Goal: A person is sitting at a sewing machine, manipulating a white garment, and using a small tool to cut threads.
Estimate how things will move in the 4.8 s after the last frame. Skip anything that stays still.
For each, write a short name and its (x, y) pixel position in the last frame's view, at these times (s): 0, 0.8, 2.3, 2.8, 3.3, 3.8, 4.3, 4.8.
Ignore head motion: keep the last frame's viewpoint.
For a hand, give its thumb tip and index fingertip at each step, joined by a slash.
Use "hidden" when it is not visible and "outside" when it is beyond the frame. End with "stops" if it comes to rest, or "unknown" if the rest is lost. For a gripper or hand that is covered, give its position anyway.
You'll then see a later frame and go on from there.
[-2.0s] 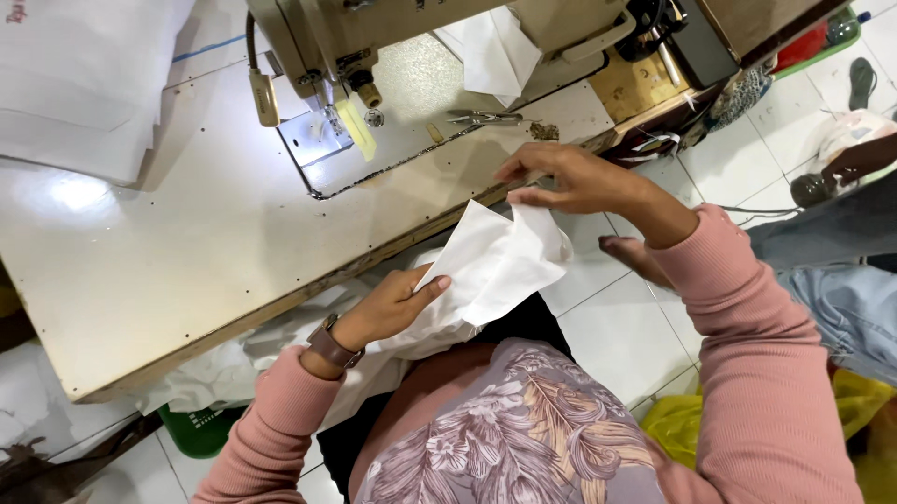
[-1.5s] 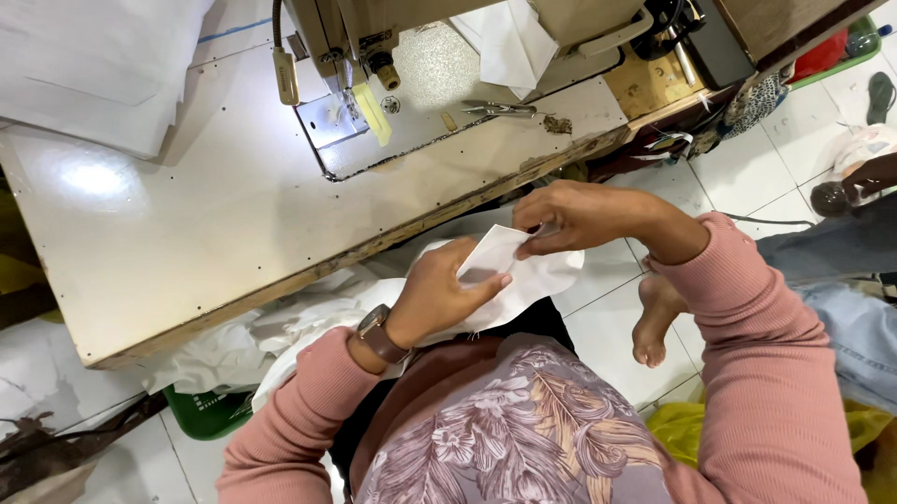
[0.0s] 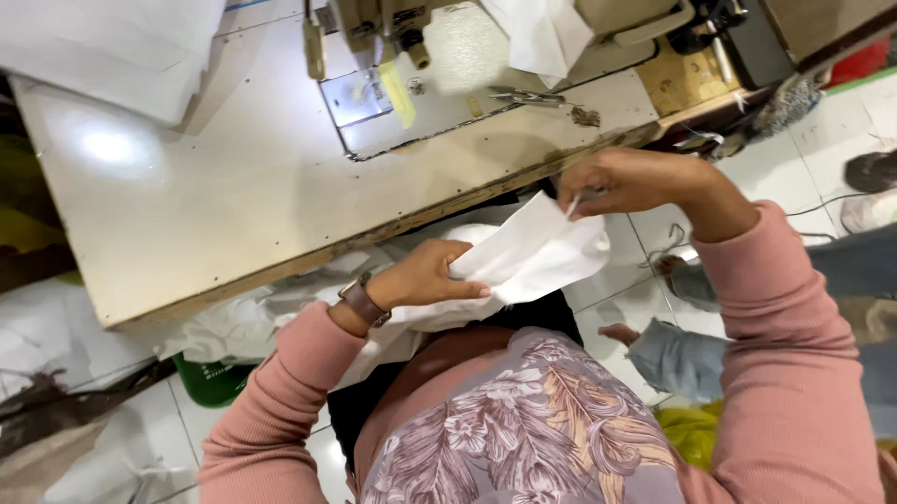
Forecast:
white shirt: (498, 273) (382, 308) (363, 343) (372, 313) (382, 296) (416, 247) (401, 241) (403, 248)
metal thread snips: (527, 97) (527, 97) (527, 97) (527, 97) (527, 97) (527, 97) (501, 74) (411, 125)
left hand: (483, 285)/(483, 267) (286, 322)/(283, 315) (329, 254)/(338, 233) (380, 194)/(374, 176) (371, 212)/(362, 166) (407, 168)/(400, 194) (370, 107)/(382, 149) (382, 110)/(391, 150)
right hand: (579, 225)/(568, 219) (425, 273)/(416, 260) (383, 276)/(381, 264) (407, 278)/(371, 237) (395, 208)/(379, 190) (460, 140)/(457, 141) (510, 78)/(487, 55) (414, 127)/(414, 118)

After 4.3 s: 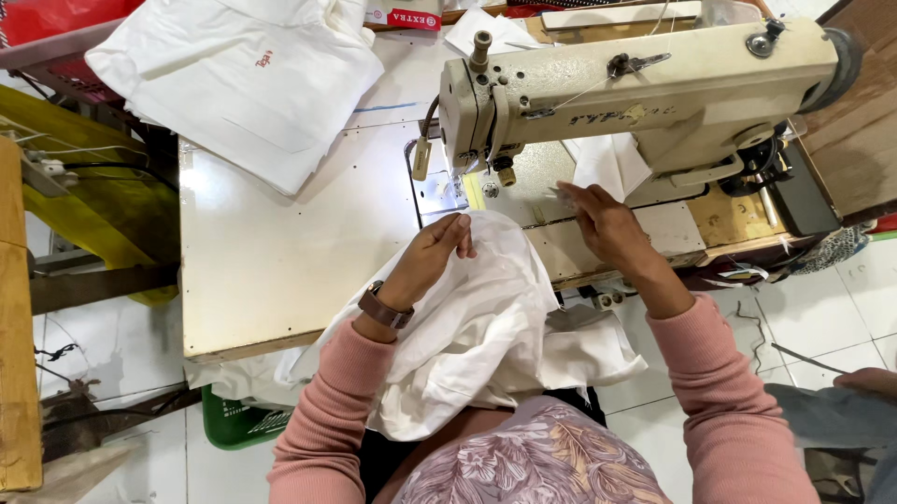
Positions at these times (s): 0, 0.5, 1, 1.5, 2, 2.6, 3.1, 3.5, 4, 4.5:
white shirt: (462, 329) (465, 336) (442, 329) (453, 346) (454, 368) (467, 385) (478, 404) (432, 416) (417, 469) (422, 458)
metal thread snips: (572, 199) (496, 236) (581, 203) (587, 217) stops
left hand: (461, 214)/(464, 248) (475, 221)/(472, 251) (311, 261)/(279, 245) (474, 299)/(471, 258) (501, 246)/(497, 272) (511, 303)/(494, 278) (477, 397)/(468, 381) (358, 455)/(365, 461) (394, 415)/(382, 389) (402, 385)/(396, 377)
right hand: (579, 202)/(562, 182) (499, 238)/(497, 228) (575, 205)/(578, 193) (512, 278)/(512, 276) (490, 313)/(464, 289) (500, 299)/(508, 290) (496, 294)/(510, 297) (467, 343)/(458, 355) (426, 405)/(413, 401) (411, 410)/(404, 403)

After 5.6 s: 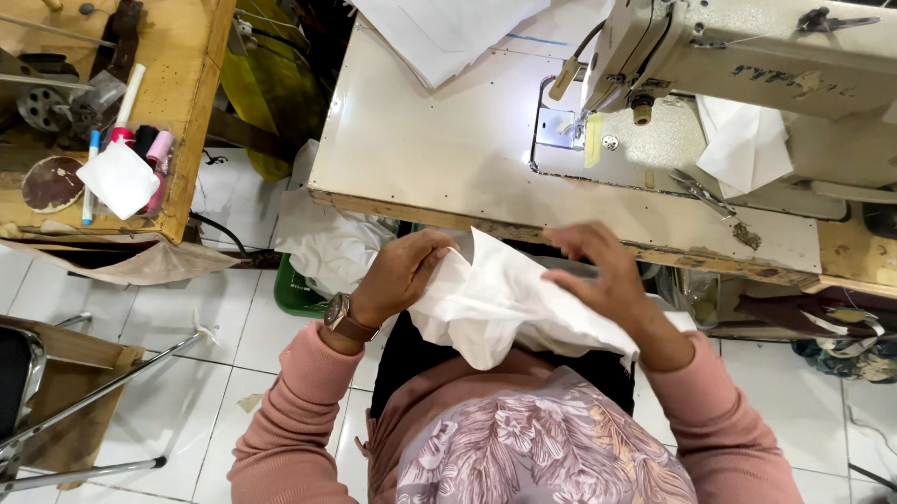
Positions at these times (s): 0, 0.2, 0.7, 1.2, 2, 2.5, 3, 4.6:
white shirt: (498, 301) (498, 312) (506, 308) (497, 310) (493, 307) (498, 297) (498, 291) (495, 220)
left hand: (442, 244)/(455, 241) (440, 256)/(459, 260) (472, 283)/(464, 265) (488, 261)/(481, 251) (473, 252)/(482, 242) (482, 247)/(477, 244) (476, 225)/(465, 217) (392, 65)/(341, 65)
right hand: (540, 282)/(540, 252) (520, 296)/(514, 276) (547, 292)/(536, 285) (518, 303)/(517, 276) (525, 293)/(523, 273) (547, 284)/(537, 268) (561, 284)/(565, 275) (738, 171)/(737, 177)

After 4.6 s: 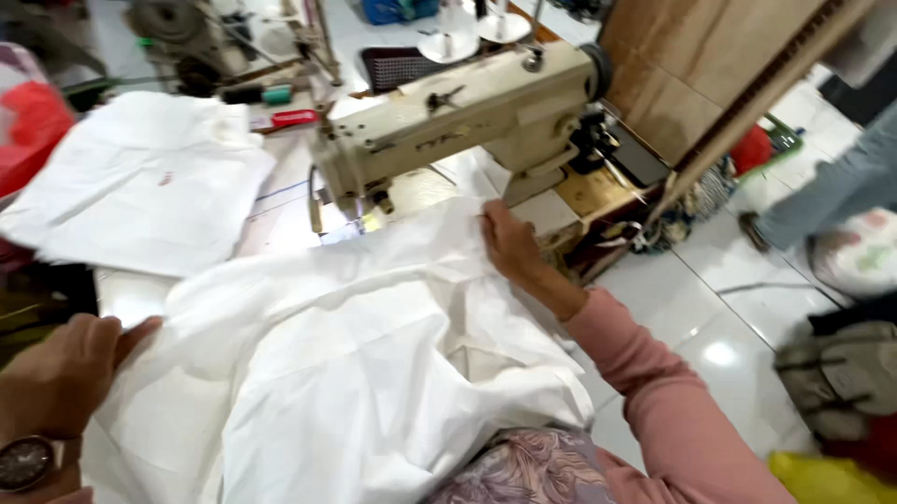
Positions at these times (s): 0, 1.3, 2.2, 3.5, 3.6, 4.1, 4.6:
metal thread snips: (491, 236) (491, 236) (506, 231) (445, 333) (454, 327) (439, 325) (440, 330)
white label strip: hidden (431, 288) (405, 301) (402, 316) (401, 318) (409, 320) (411, 320)
left hand: (156, 325)/(98, 360) (435, 293)/(427, 289) (408, 307)/(389, 283) (398, 322)/(408, 309) (402, 322)/(404, 308) (414, 336)/(409, 307) (412, 335)/(413, 302)
right hand: (486, 222)/(489, 225) (442, 298)/(440, 301) (517, 239)/(510, 226) (426, 325)/(417, 329) (431, 324)/(422, 326) (431, 310)/(432, 331) (426, 319)/(439, 340)

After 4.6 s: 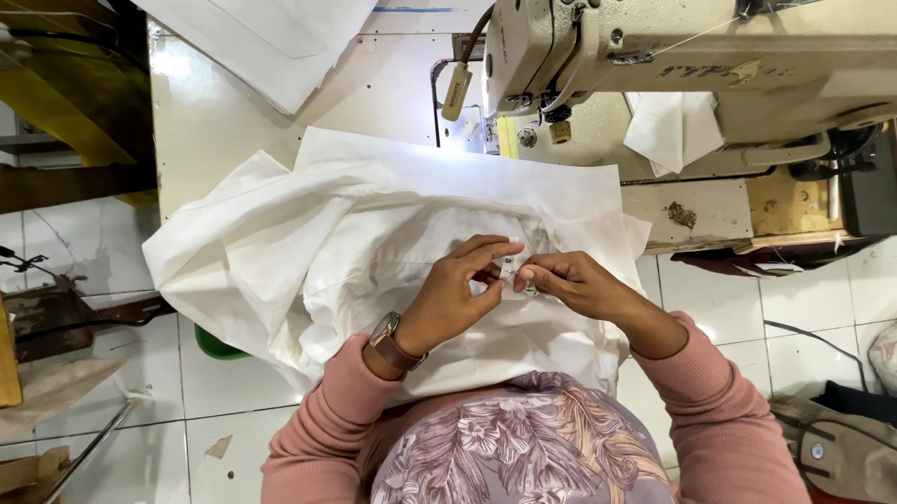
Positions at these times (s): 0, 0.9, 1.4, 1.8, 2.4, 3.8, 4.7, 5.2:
metal thread snips: (531, 287) (561, 269) (888, 286) (777, 264) (844, 257) (727, 188) stops
white label strip: (513, 274) (548, 284) (819, 268) (752, 260) (776, 255) (768, 277) stops
small white size label: (507, 263) (516, 271) (556, 334) (559, 327) (552, 318) (511, 282) (500, 295) (496, 302)
left hand: (501, 284)/(520, 246) (506, 293)/(529, 254) (556, 341)/(584, 313) (557, 335)/(584, 308) (552, 327)/(577, 300) (497, 286)/(487, 256) (495, 299)/(501, 293) (493, 308)/(495, 299)
right hand: (521, 266)/(521, 293) (554, 280)/(542, 247) (817, 279)/(836, 269) (785, 262)/(783, 267) (815, 272)/(808, 253) (517, 281)/(516, 273) (506, 309)/(505, 292) (499, 306)/(503, 299)

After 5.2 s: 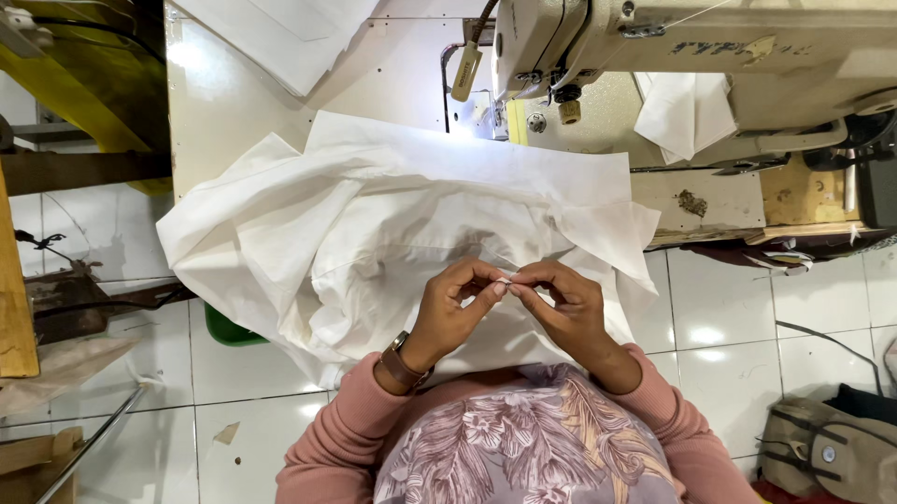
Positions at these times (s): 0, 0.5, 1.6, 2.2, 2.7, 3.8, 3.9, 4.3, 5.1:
white shirt: (399, 235) (399, 235) (399, 235) (399, 235) (399, 235) (399, 235) (399, 235) (399, 235) (417, 241)
small white size label: (506, 281) (507, 287) (515, 270) (512, 269) (513, 270) (507, 268) (507, 268) (506, 268) (362, 278)
left hand: (503, 287)/(505, 279) (505, 290)/(501, 287) (517, 277)/(512, 269) (504, 268)/(502, 268) (507, 271)/(501, 274) (502, 270)/(499, 267) (502, 269)/(499, 266) (502, 269)/(498, 266) (366, 285)/(361, 283)
right hand: (509, 285)/(513, 278) (511, 295)/(512, 288) (524, 270)/(529, 254) (534, 263)/(530, 247) (514, 277)/(514, 268) (508, 271)/(510, 266) (510, 270)/(511, 266) (510, 270)/(509, 267) (483, 190)/(482, 178)

